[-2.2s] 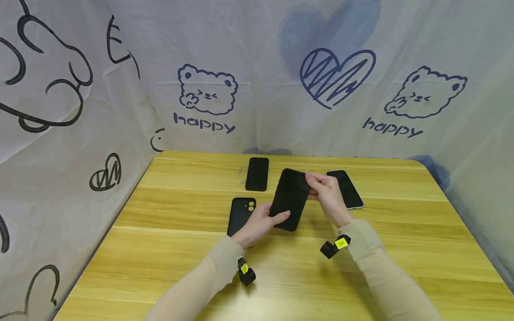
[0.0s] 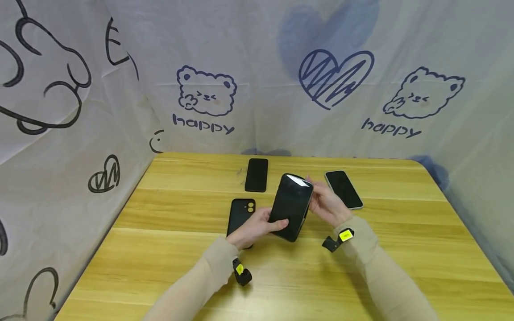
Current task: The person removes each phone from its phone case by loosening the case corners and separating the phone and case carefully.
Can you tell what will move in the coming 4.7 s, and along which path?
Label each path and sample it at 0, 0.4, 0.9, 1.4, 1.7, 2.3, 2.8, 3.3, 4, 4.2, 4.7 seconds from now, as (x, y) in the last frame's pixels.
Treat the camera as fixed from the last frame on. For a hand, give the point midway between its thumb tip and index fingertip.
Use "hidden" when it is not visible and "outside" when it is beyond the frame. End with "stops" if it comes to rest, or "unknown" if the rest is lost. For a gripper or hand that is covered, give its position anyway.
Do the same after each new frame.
black-screen smartphone: (291, 207) (287, 203) (290, 209) (291, 210) (287, 203) (281, 192) stops
black phone case: (291, 209) (287, 205) (290, 210) (291, 211) (287, 204) (281, 193) stops
left hand: (286, 217) (284, 212) (281, 208) (282, 198) (277, 192) (271, 187) stops
right hand: (301, 179) (304, 179) (295, 180) (293, 178) (296, 180) (298, 195) (298, 193) (298, 194) (299, 193) (299, 194) (301, 197)

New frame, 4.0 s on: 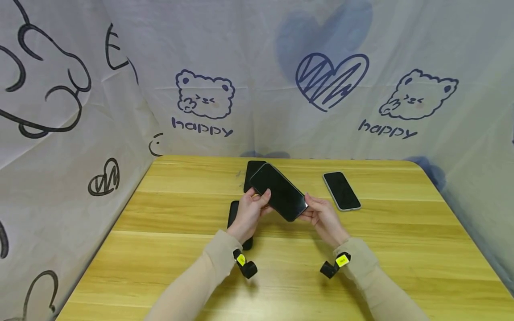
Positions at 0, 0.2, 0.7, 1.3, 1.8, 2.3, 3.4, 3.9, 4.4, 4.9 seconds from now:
black-screen smartphone: (279, 192) (279, 192) (280, 194) (283, 194) (283, 197) (283, 195) (281, 195) (281, 196) (285, 196) (307, 190)
black phone case: (279, 193) (279, 193) (280, 195) (283, 196) (283, 199) (283, 197) (279, 197) (279, 198) (280, 199) (281, 211)
left hand: (268, 187) (268, 187) (268, 188) (271, 188) (271, 190) (273, 190) (270, 190) (272, 192) (273, 193) (270, 200)
right hand: (297, 194) (297, 195) (299, 198) (299, 202) (297, 201) (294, 199) (287, 203) (285, 201) (289, 200) (306, 193)

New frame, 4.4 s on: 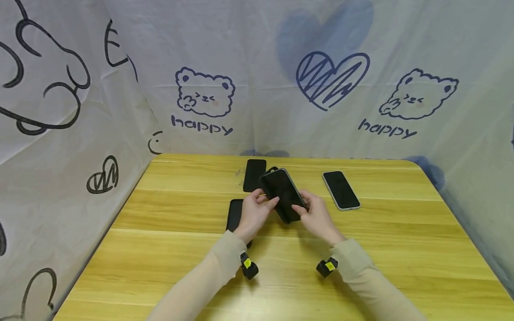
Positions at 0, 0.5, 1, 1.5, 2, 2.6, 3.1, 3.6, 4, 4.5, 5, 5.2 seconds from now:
black-screen smartphone: (284, 194) (307, 189) (309, 191) (305, 193) (304, 193) (303, 191) (298, 181) (297, 181) (293, 178) (290, 177) stops
black phone case: (279, 198) (280, 210) (279, 225) stops
left hand: (273, 192) (269, 199) (269, 213) (266, 219) (264, 222) (264, 219) (264, 219) (264, 217) (266, 209) (268, 209) stops
right hand: (288, 199) (306, 192) (308, 194) (309, 195) (307, 195) (302, 192) (297, 181) (294, 181) (294, 178) (291, 178) (289, 184) (290, 184)

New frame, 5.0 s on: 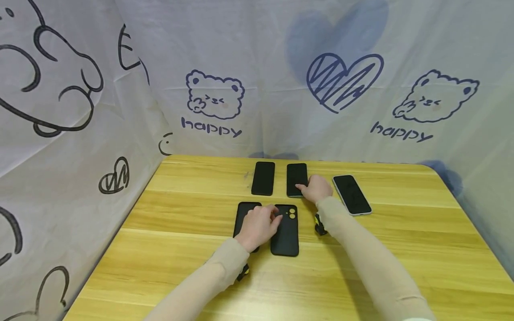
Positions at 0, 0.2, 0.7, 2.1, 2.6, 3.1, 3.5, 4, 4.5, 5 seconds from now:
smartphone in white case: (353, 194) (353, 194) (353, 194) (353, 194) (353, 194) (353, 195) (353, 195) (347, 202) (338, 215) (334, 219)
left hand: (277, 212) (278, 212) (283, 212) (344, 213) (353, 213) (353, 217) (348, 219) (337, 223) (320, 231) (324, 212)
right hand: (298, 187) (298, 187) (308, 182) (372, 194) (373, 195) (375, 197) (372, 196) (369, 196) (363, 196) (359, 194)

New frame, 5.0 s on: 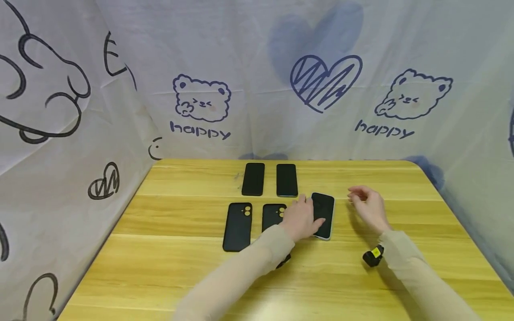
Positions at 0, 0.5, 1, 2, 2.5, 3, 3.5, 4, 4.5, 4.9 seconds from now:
smartphone in white case: (322, 216) (322, 216) (323, 216) (326, 213) (326, 214) (313, 205) (308, 199) (306, 199) (302, 201) (299, 202)
left hand: (312, 209) (313, 208) (317, 212) (321, 214) (320, 210) (306, 201) (300, 197) (298, 198) (295, 201) (291, 202)
right hand: (345, 191) (344, 192) (345, 193) (345, 193) (348, 192) (341, 189) (327, 179) (320, 176) (312, 179) (308, 180)

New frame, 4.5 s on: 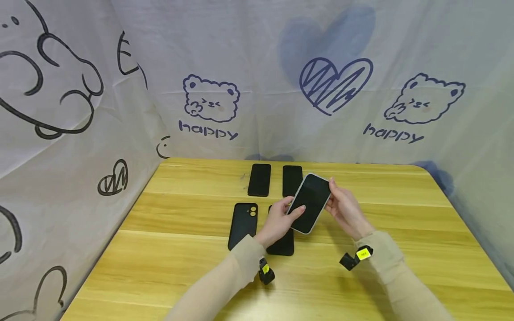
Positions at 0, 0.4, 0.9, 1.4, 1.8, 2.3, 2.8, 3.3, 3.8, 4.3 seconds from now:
smartphone in white case: (309, 203) (306, 204) (303, 204) (301, 205) (300, 206) (300, 207) (301, 209) (304, 210) (304, 210) (301, 216)
left hand: (301, 204) (298, 204) (295, 203) (293, 204) (291, 204) (291, 205) (293, 208) (296, 208) (297, 209) (297, 218)
right hand: (320, 181) (316, 182) (313, 182) (310, 183) (311, 183) (314, 184) (316, 185) (318, 183) (318, 183) (308, 188)

